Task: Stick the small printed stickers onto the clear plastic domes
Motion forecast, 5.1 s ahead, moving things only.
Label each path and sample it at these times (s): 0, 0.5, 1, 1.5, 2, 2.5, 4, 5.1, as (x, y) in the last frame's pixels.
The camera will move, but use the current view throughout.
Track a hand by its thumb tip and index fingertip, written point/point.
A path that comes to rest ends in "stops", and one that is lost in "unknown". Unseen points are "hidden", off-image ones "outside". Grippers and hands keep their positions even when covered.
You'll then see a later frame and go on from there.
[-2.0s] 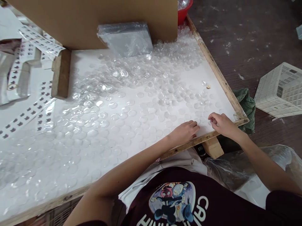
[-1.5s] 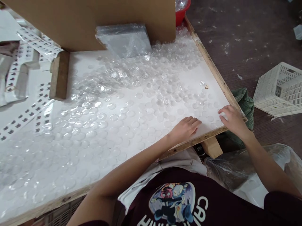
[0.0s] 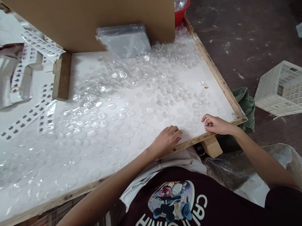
left hand: (180, 137)/(181, 136) (183, 133)/(183, 133) (182, 132)/(183, 132) (195, 132)/(202, 127) (195, 115)/(197, 111) (199, 115)/(202, 110) (194, 128)/(197, 125) (192, 103)/(196, 102)
right hand: (205, 129)/(203, 125) (203, 123)/(202, 122) (200, 122)/(200, 125) (205, 118)/(205, 116) (205, 117)/(205, 113) (216, 113)/(214, 113) (214, 122)/(216, 125) (212, 100)/(210, 98)

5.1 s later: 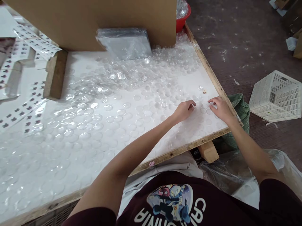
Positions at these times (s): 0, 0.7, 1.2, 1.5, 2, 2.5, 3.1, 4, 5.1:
left hand: (191, 108)/(195, 107) (190, 112)/(192, 112) (188, 114)/(191, 113) (194, 112)/(197, 112) (203, 113)/(203, 113) (200, 107)/(203, 105) (207, 118)/(209, 118) (210, 124)/(214, 121) (209, 132)/(214, 124)
right hand: (210, 105)/(207, 103) (197, 106)/(195, 103) (204, 103)/(204, 100) (211, 106)/(211, 102) (210, 118)/(208, 114) (212, 123)/(212, 119) (211, 119)/(210, 114) (222, 120)/(221, 118) (219, 118)/(217, 118)

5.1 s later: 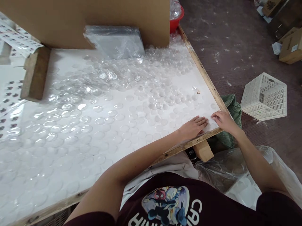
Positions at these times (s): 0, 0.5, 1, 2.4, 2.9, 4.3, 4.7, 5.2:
left hand: (204, 132)/(208, 124) (203, 133)/(206, 123) (190, 139)/(194, 133) (194, 152)/(196, 137) (169, 145)/(175, 134) (156, 121)/(159, 117) (160, 119)/(161, 117) (154, 117)/(156, 121)
right hand: (213, 118)/(211, 118) (212, 108)/(209, 104) (212, 113)/(210, 109) (199, 112)/(195, 110) (196, 114)/(193, 114) (174, 112)/(171, 112) (178, 110)/(174, 110) (165, 117)/(161, 117)

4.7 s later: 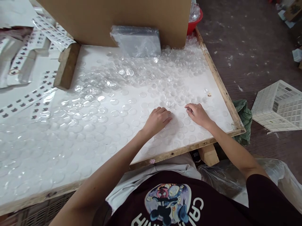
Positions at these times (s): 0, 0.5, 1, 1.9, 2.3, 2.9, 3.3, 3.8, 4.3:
left hand: (170, 117)/(171, 115) (164, 115)/(166, 118) (167, 114)/(170, 111) (165, 113)/(166, 112) (161, 110)/(163, 112) (158, 109)/(161, 111) (147, 114)/(151, 114) (151, 120)/(155, 118) (154, 116)/(158, 113)
right hand: (188, 111)/(184, 110) (174, 116)/(171, 116) (174, 112)/(171, 112) (173, 113)/(173, 111) (177, 109)/(176, 113) (179, 105)/(178, 107) (174, 116)/(173, 117) (173, 116)/(172, 117) (174, 115)/(171, 115)

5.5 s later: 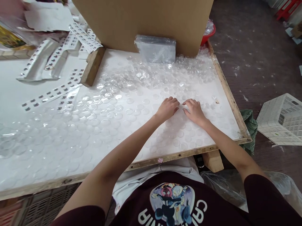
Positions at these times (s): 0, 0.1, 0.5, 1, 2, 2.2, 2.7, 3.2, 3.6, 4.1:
left hand: (177, 108)/(180, 107) (178, 106)/(180, 106) (178, 101)/(179, 98) (180, 105)/(183, 103) (177, 100)/(182, 101) (176, 101)/(181, 102) (186, 113)/(188, 112) (184, 107)/(187, 106) (178, 106)/(179, 105) (178, 101)/(178, 105)
right hand: (184, 109)/(182, 107) (185, 107)/(182, 105) (192, 101)/(188, 100) (190, 104)/(189, 106) (192, 105)/(188, 104) (190, 107)/(188, 107) (191, 108)/(189, 108) (192, 107)/(191, 105) (193, 104)/(192, 101) (192, 103)/(191, 101)

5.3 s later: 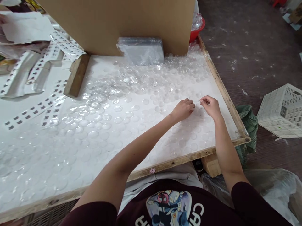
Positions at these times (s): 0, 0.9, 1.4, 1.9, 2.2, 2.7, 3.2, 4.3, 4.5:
clear plastic dome: (200, 102) (199, 109) (199, 108) hidden hidden hidden hidden hidden hidden
left hand: (191, 110)/(194, 109) (185, 104)/(188, 104) (188, 108)/(191, 108) (192, 113)/(195, 111) (192, 113)/(195, 111) (192, 113)/(195, 111) (193, 110)/(197, 105) (194, 117)/(193, 115) (194, 111)/(194, 114)
right hand: (201, 101)/(200, 102) (201, 107)/(200, 107) (198, 110)/(197, 107) (200, 105)/(198, 104) (200, 105)/(198, 104) (200, 107)/(197, 106) (198, 108)/(195, 106) (196, 105)/(194, 104) (197, 104)/(196, 105)

